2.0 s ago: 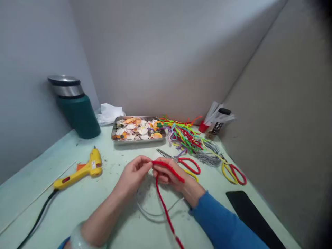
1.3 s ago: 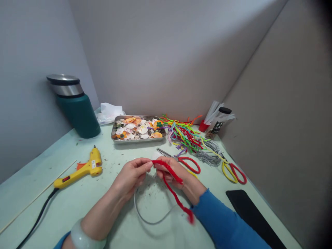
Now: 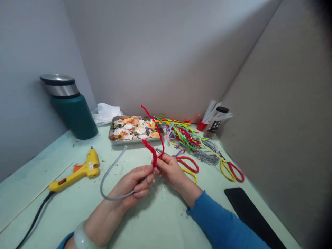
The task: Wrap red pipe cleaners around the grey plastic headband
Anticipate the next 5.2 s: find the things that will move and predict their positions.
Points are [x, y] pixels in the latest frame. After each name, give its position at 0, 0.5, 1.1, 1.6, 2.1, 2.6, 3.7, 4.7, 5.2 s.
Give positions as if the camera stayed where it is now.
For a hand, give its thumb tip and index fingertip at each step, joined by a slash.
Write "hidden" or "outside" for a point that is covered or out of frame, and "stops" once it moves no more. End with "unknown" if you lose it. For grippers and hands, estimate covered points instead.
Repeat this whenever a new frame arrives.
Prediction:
grey plastic headband: [112, 199] [120, 201] [138, 201] [139, 200] [138, 199] [138, 199] [135, 197] stops
red pipe cleaner: [155, 161] [156, 162] [152, 160] [151, 162] [151, 161] [151, 162] [148, 157] stops
left hand: [153, 167]/[156, 171] [156, 168]/[154, 174] [153, 161]/[151, 163] [149, 158]/[147, 166] [151, 161]/[148, 164] [152, 162]/[148, 163] [148, 158]/[143, 160] [146, 157]/[141, 158] [146, 158]/[140, 159]
right hand: [155, 160]/[154, 165] [154, 159]/[153, 164] [152, 163]/[152, 161] [152, 164]/[152, 163] [152, 164]/[152, 162] [151, 166]/[152, 165] [156, 161]/[157, 159] [160, 159]/[160, 160] [160, 160]/[159, 158]

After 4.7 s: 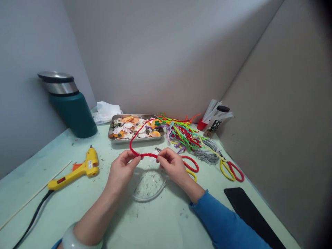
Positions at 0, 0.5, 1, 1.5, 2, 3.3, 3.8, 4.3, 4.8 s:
grey plastic headband: [134, 196] [133, 197] [133, 200] [131, 204] [130, 204] [132, 208] [128, 205] stops
red pipe cleaner: [145, 155] [145, 155] [146, 159] [148, 163] [149, 163] [149, 164] [150, 174] [150, 164] [151, 164]
left hand: [145, 156]/[139, 157] [144, 156]/[139, 157] [145, 159]/[141, 159] [150, 165]/[149, 162] [150, 165]/[149, 163] [150, 166]/[151, 170] [152, 164]/[149, 171] [151, 162]/[149, 167] [151, 163]/[152, 165]
right hand: [159, 157]/[159, 159] [159, 159]/[158, 157] [154, 159]/[156, 161] [152, 166]/[150, 165] [153, 168]/[153, 168] [154, 167]/[150, 167] [154, 170]/[148, 176] [154, 160]/[156, 165] [155, 163]/[156, 164]

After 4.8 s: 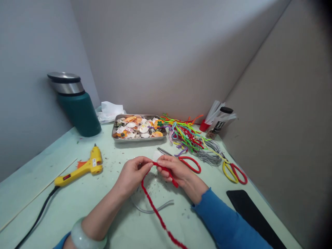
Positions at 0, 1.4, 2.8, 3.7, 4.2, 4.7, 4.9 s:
grey plastic headband: [133, 203] [136, 202] [138, 197] [138, 196] [119, 188] [117, 192] [120, 194]
red pipe cleaner: [155, 164] [155, 162] [154, 161] [152, 159] [151, 158] [155, 160] [158, 163]
left hand: [154, 163]/[155, 165] [153, 161]/[153, 161] [156, 161]/[155, 164] [150, 164]/[148, 166] [149, 161]/[150, 166] [153, 166]/[153, 172] [157, 169]/[154, 176]
right hand: [158, 163]/[160, 164] [164, 166]/[157, 160] [153, 166]/[149, 170] [155, 165]/[158, 166] [161, 161]/[157, 155] [157, 159]/[156, 161] [154, 161]/[154, 163]

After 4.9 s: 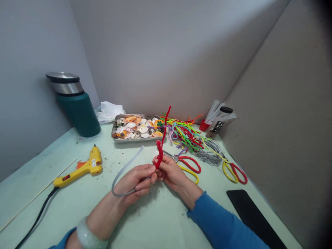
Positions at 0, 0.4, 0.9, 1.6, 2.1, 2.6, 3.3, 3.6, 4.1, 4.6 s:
grey plastic headband: [120, 195] [126, 197] [138, 197] [141, 198] [139, 199] [137, 200] [136, 198] [135, 201] [138, 204] [142, 203]
left hand: [156, 169]/[154, 177] [159, 169]/[158, 176] [154, 160]/[150, 163] [154, 159]/[149, 165] [153, 164]/[151, 166] [153, 165]/[152, 166] [154, 164]/[153, 166] [155, 165]/[153, 166] [150, 163]/[152, 164] [152, 165]/[156, 167]

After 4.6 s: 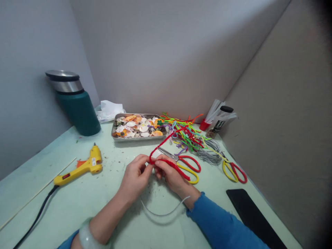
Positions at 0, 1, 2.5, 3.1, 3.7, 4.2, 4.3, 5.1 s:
grey plastic headband: [142, 202] [138, 203] [135, 195] [136, 199] [124, 186] [122, 209] [124, 211] [139, 199]
red pipe cleaner: [153, 161] [155, 162] [155, 160] [156, 160] [149, 155] [160, 167] [161, 169] [154, 163]
right hand: [156, 162]/[156, 166] [153, 168]/[154, 169] [156, 164]/[154, 164] [155, 164]/[153, 161] [157, 160]/[153, 161] [160, 160]/[154, 157] [159, 161]/[154, 154] [158, 165]/[156, 166]

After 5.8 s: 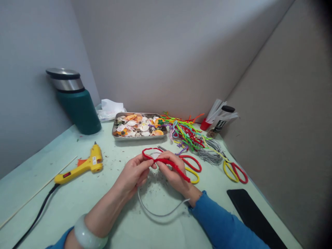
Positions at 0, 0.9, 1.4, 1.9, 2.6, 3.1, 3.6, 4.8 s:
grey plastic headband: [139, 196] [139, 197] [138, 198] [139, 204] [136, 202] [134, 200] [132, 200] [135, 204]
red pipe cleaner: [155, 160] [155, 160] [155, 160] [156, 160] [156, 161] [155, 163] [153, 169] [155, 162]
right hand: [160, 162]/[158, 162] [158, 163]/[156, 164] [157, 163]/[156, 163] [159, 163]/[158, 164] [159, 164]/[158, 166] [156, 166]/[152, 165] [157, 167]/[151, 168] [158, 165]/[156, 160]

